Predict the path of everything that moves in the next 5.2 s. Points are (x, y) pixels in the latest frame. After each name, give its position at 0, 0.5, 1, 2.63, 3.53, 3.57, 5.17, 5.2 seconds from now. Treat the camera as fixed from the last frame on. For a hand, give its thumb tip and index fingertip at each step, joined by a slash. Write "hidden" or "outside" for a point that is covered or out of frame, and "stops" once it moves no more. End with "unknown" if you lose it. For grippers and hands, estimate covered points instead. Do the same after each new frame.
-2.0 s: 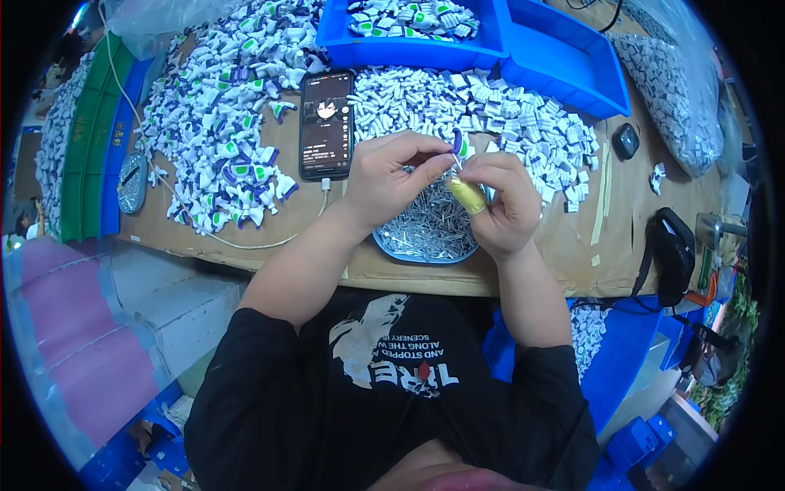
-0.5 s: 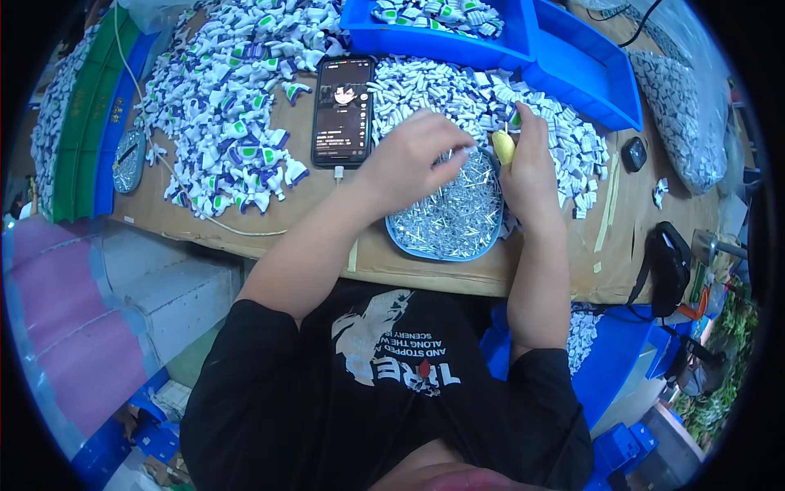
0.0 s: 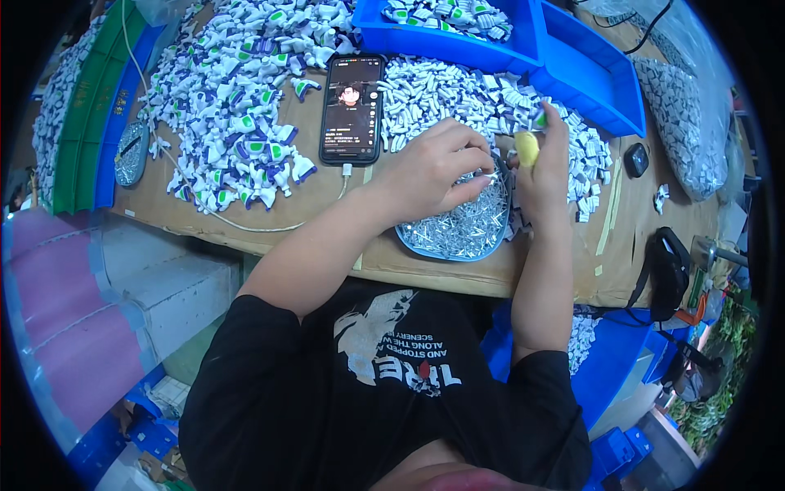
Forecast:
white, purple and green plastic toy body: (541, 120) (552, 153) (506, 141) hidden (504, 143) (503, 143) (503, 187) (503, 187)
ribbed white and purple plastic piece: hidden hidden hidden hidden (489, 139) (488, 137) (489, 186) (489, 186)
small narrow white plastic piece: (488, 172) (491, 171) (484, 144) (468, 136) hidden hidden hidden hidden
thin metal pin: (527, 150) (546, 180) (503, 156) (507, 156) hidden hidden hidden hidden
left hand: (482, 184)/(485, 170) (482, 210)/(488, 199) (478, 156)/(476, 143) (471, 142)/(468, 123) (474, 165)/(485, 129) (474, 163)/(482, 121) (487, 169)/(487, 194) (487, 169)/(484, 194)
right hand: (525, 143)/(543, 106) (543, 198)/(555, 126) (499, 165)/(503, 122) (496, 165)/(492, 141) (495, 164)/(500, 129) (495, 163)/(501, 127) (472, 222)/(488, 165) (472, 219)/(488, 164)

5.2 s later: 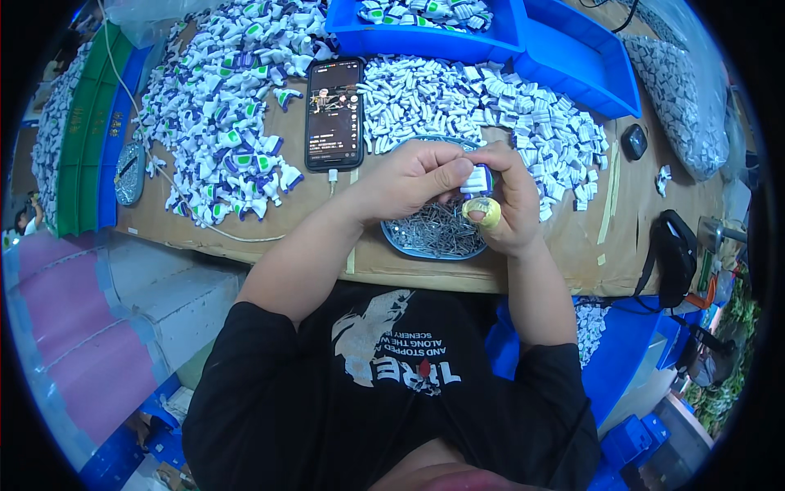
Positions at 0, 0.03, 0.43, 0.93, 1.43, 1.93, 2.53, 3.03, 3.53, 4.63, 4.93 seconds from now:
white, purple and green plastic toy body: (487, 180) (487, 180) (486, 175) (470, 165) (474, 176) (479, 163) (476, 161) (471, 167) hidden hidden hidden
white, purple and green plastic toy body: hidden hidden hidden hidden hidden hidden hidden hidden hidden (448, 100) (471, 133)
ribbed white and purple plastic piece: (472, 180) (472, 180) (468, 173) (454, 161) (462, 172) (459, 158) (461, 159) (461, 165) hidden hidden hidden
left hand: (469, 164)/(472, 189) (468, 163)/(470, 189) (459, 156)/(451, 185) (451, 148)/(445, 172) (461, 159)/(451, 187) (458, 168)/(462, 153) (462, 156)/(465, 155) (462, 155)/(467, 163) (383, 95)/(401, 77) (459, 116)/(449, 94) (467, 145)/(466, 123)
right hand: (456, 219)/(469, 159) (455, 216)/(470, 158) (451, 202)/(467, 155) (441, 188)/(464, 143) (442, 190)/(463, 158) (475, 176)/(482, 152) (454, 176)/(469, 142) (456, 176)/(464, 144) (454, 203)/(472, 145) (438, 218)/(417, 205) (440, 215)/(422, 205)

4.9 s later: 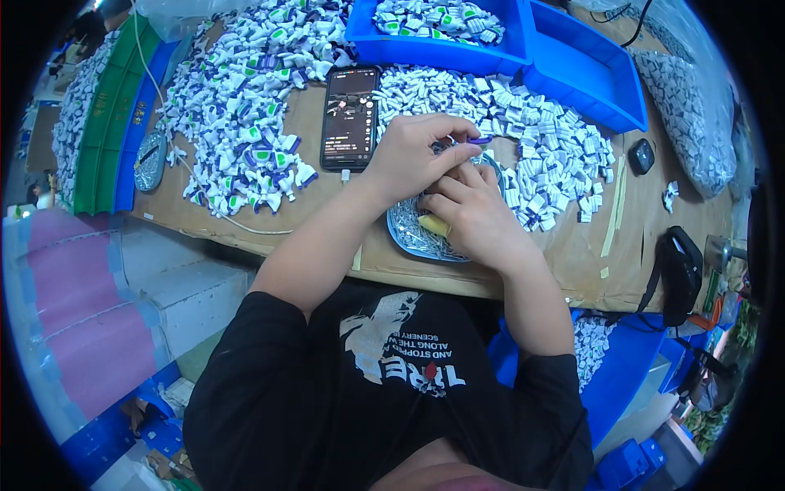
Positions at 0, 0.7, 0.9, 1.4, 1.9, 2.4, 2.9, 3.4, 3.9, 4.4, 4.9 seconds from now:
white, purple and green plastic toy body: (477, 140) (475, 137) (473, 137) (474, 139) (482, 141) (582, 129) (570, 127) (584, 123) (557, 143) (503, 159) (484, 154)
ribbed white and purple plastic piece: hidden hidden hidden hidden hidden hidden hidden hidden (499, 153) (453, 173) hidden
thin metal pin: hidden hidden (474, 157) (469, 154) hidden hidden hidden hidden (547, 162) (490, 175) hidden
left hand: (473, 151)/(473, 131) (469, 157)/(459, 144) (466, 154)/(462, 135) (461, 157)/(462, 142) (458, 159)/(462, 148) (417, 116)/(417, 107) (419, 113)/(419, 107) (418, 118)/(414, 104) (455, 132)/(463, 128) (462, 139)/(472, 142) (464, 149)/(467, 131)
right hand: (446, 219)/(429, 208) (452, 204)/(448, 190) (478, 178)/(483, 156) (471, 177)/(480, 163) (473, 179)/(484, 122) (570, 160)/(585, 120) (563, 158)/(573, 114) (568, 149)/(588, 110) (527, 179)/(565, 117) (486, 185)/(509, 130) (478, 179)/(479, 134)

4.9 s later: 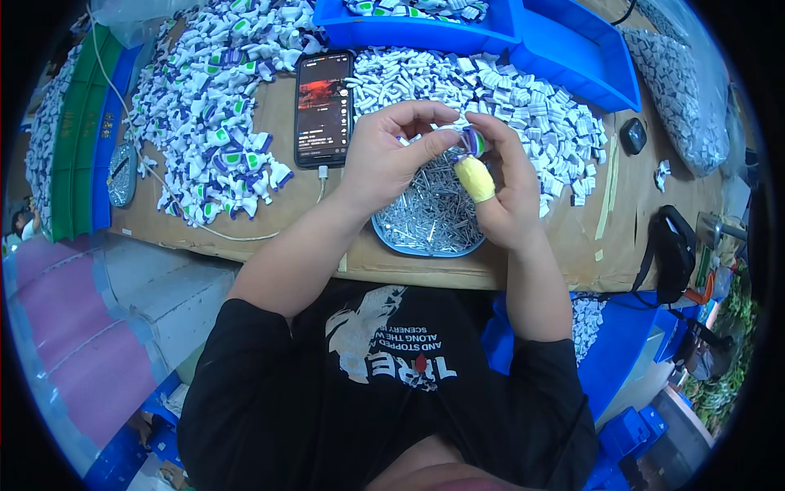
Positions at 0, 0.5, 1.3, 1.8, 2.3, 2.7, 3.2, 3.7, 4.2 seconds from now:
white, purple and green plastic toy body: (473, 142) (475, 141) (480, 143) (489, 137) (493, 143) (486, 144) (475, 143) (466, 162) (461, 165)
ribbed white and purple plastic piece: hidden hidden hidden hidden (439, 115) (433, 108) (438, 113) (458, 128) (464, 139)
small narrow white plastic piece: (451, 128) (457, 138) (463, 136) (476, 127) (482, 137) (474, 150) (465, 147) (460, 165) (454, 167)
left hand: (453, 138)/(454, 118) (459, 150)/(462, 130) (458, 146)/(468, 130) (448, 126)/(452, 111) (441, 123)/(447, 95) (438, 112)/(445, 106) (446, 124)/(464, 105) (444, 113)/(479, 119) (452, 126)/(480, 108)
right hand: (468, 169)/(468, 121) (467, 166)/(470, 124) (465, 163)/(478, 124) (483, 154)/(489, 120) (483, 159)/(496, 129) (476, 172)/(489, 133) (470, 169)/(478, 126) (477, 177)/(462, 143) (461, 188)/(459, 149)

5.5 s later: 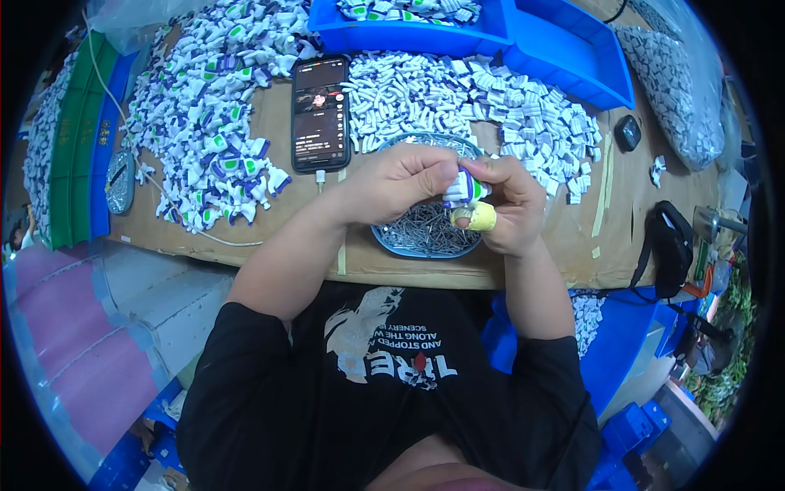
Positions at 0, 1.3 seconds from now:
ribbed white and purple plastic piece: (456, 188) (453, 171)
left hand: (453, 169)/(461, 195) (389, 95)/(409, 130)
right hand: (452, 230)/(464, 165) (441, 201)/(456, 156)

